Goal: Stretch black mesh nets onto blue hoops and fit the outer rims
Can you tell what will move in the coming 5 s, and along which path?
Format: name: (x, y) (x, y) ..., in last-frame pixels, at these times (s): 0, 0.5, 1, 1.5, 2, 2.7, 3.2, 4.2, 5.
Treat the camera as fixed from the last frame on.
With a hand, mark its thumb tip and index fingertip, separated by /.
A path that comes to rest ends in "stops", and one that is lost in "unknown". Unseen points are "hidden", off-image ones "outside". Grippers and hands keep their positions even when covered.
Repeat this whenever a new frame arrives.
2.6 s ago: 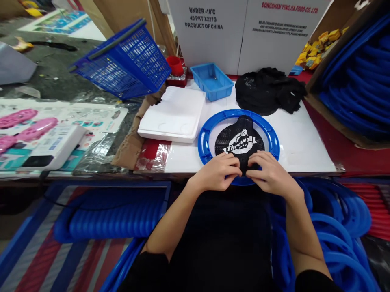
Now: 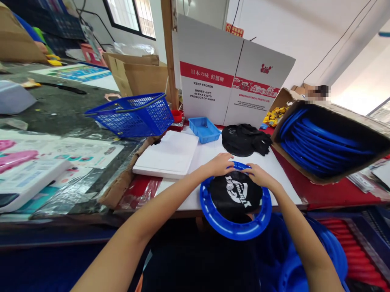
blue plastic hoop: (236, 200) (227, 201) (225, 201) (225, 201) (226, 201) (226, 201) (226, 202) (228, 182) (229, 180)
black mesh net with white Throw Ball logo: (236, 193) (228, 192) (226, 189) (226, 189) (226, 189) (226, 189) (226, 189) (229, 177) (230, 173)
left hand: (234, 170)/(233, 168) (226, 170)/(226, 171) (226, 166)/(225, 166) (222, 164)/(223, 166) (223, 165)/(224, 166) (223, 163)/(224, 165) (222, 164)/(223, 167) (226, 197)/(229, 189) (227, 194)/(230, 191)
right hand: (249, 173)/(241, 171) (232, 172)/(230, 172) (229, 166)/(229, 166) (230, 165)/(226, 166) (230, 165)/(225, 166) (232, 166)/(225, 166) (232, 166)/(224, 166) (238, 158)/(234, 158) (231, 189)/(228, 189)

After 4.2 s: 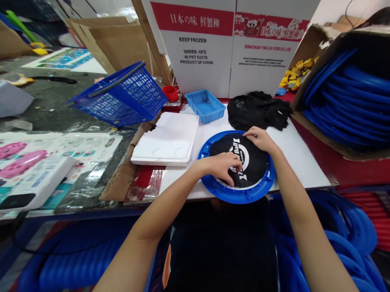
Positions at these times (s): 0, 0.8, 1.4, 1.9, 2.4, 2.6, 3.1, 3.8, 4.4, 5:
blue plastic hoop: (237, 166) (239, 164) (236, 167) (236, 167) (237, 167) (238, 169) (241, 165) (247, 177) stops
black mesh net with white Throw Ball logo: (238, 160) (239, 157) (237, 162) (237, 163) (238, 162) (239, 164) (244, 161) (248, 171) stops
left hand: (236, 183)/(239, 174) (237, 180)/(240, 176) (237, 190)/(240, 188) (236, 193)/(237, 197) (237, 195)/(237, 198) (237, 184)/(237, 182) (241, 154)/(240, 143) (244, 158)/(238, 148) (233, 144)/(233, 143) (229, 144)/(231, 142)
right hand: (248, 136)/(243, 136) (241, 175)/(237, 175) (241, 190)/(240, 192) (241, 195)/(240, 199) (240, 196)/(240, 200) (244, 199)/(239, 201) (287, 194)/(295, 190) (251, 149)/(246, 147) (249, 141)/(247, 142) (251, 141)/(251, 144)

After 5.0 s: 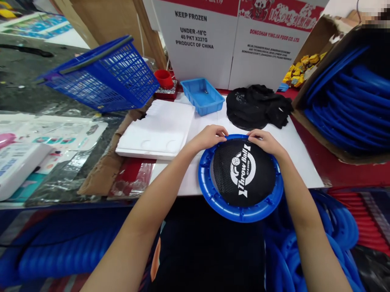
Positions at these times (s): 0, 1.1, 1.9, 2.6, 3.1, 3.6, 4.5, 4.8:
black mesh net with white Throw Ball logo: (244, 171) (239, 173) (237, 174) (236, 174) (236, 173) (236, 173) (237, 170) (238, 173)
left hand: (225, 140)/(228, 138) (219, 141)/(226, 143) (229, 139)/(231, 137) (226, 140)/(229, 141) (224, 140)/(230, 143) (226, 141)/(232, 143) (234, 143)/(236, 138) (234, 142)/(237, 141)
right hand: (248, 139)/(248, 141) (244, 139)/(246, 143) (243, 140)/(244, 143) (235, 139)/(235, 142) (236, 140)/(235, 142) (235, 140)/(235, 140) (248, 145)/(250, 144) (249, 149)/(249, 148)

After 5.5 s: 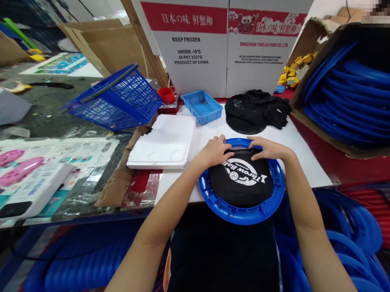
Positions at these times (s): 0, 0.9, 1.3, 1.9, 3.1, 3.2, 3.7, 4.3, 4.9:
left hand: (234, 153)/(231, 150) (228, 143)/(230, 141) (229, 143)/(228, 140) (227, 144)/(227, 141) (234, 141)/(235, 141) stops
right hand: (251, 159)/(248, 151) (254, 143)/(255, 146) (255, 143)/(253, 145) (255, 144)/(253, 147) (246, 141)/(247, 145) (246, 141)/(247, 144) (245, 143)/(246, 144) (238, 140)/(237, 142) (237, 141)/(236, 144)

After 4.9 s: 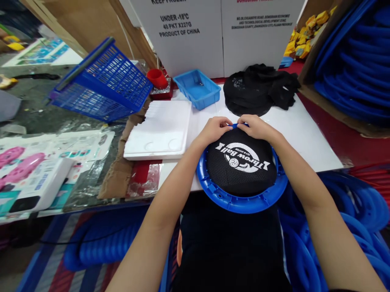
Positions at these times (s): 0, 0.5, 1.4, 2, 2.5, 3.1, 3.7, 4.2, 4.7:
blue plastic hoop: (241, 168) (241, 167) (243, 158) (242, 161) (240, 167) stops
left hand: (232, 128)/(233, 126) (236, 132)/(241, 130) (234, 137)/(235, 131) (231, 134)/(231, 133) (230, 144)/(228, 138) (224, 131)/(224, 131) (220, 132)/(224, 133) (219, 132)/(224, 132) (232, 145)/(234, 138)
right hand: (238, 125)/(237, 128) (239, 126)/(239, 129) (243, 134)/(245, 132) (245, 138)/(248, 136) (243, 140)/(244, 135) (248, 129)/(251, 131) (248, 129)/(250, 132) (245, 128)/(244, 129) (243, 138)/(235, 131)

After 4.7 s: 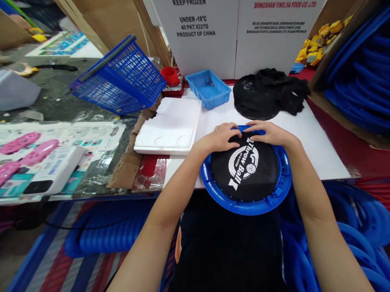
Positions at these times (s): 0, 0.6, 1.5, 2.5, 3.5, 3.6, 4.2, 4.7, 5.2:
blue plastic hoop: (246, 170) (245, 171) (244, 172) (243, 171) (245, 153) (247, 153) (243, 163) (248, 160) (247, 161)
black mesh net with white Throw Ball logo: (244, 165) (244, 167) (242, 168) (241, 167) (244, 150) (246, 149) (242, 161) (248, 158) (247, 157)
left hand: (239, 146)/(242, 139) (236, 135)/(237, 135) (232, 132)/(235, 127) (232, 136)/(236, 134) (224, 125)/(219, 128) (225, 124)/(217, 128) (239, 146)/(240, 133) (233, 137)/(233, 135) (230, 127)/(229, 128)
right hand: (250, 140)/(243, 132) (248, 137)/(247, 136) (248, 131)/(247, 133) (239, 130)/(240, 134) (261, 131)/(263, 131) (261, 139)/(261, 134) (250, 147)/(253, 143) (257, 139)/(261, 138) (261, 130)/(263, 129)

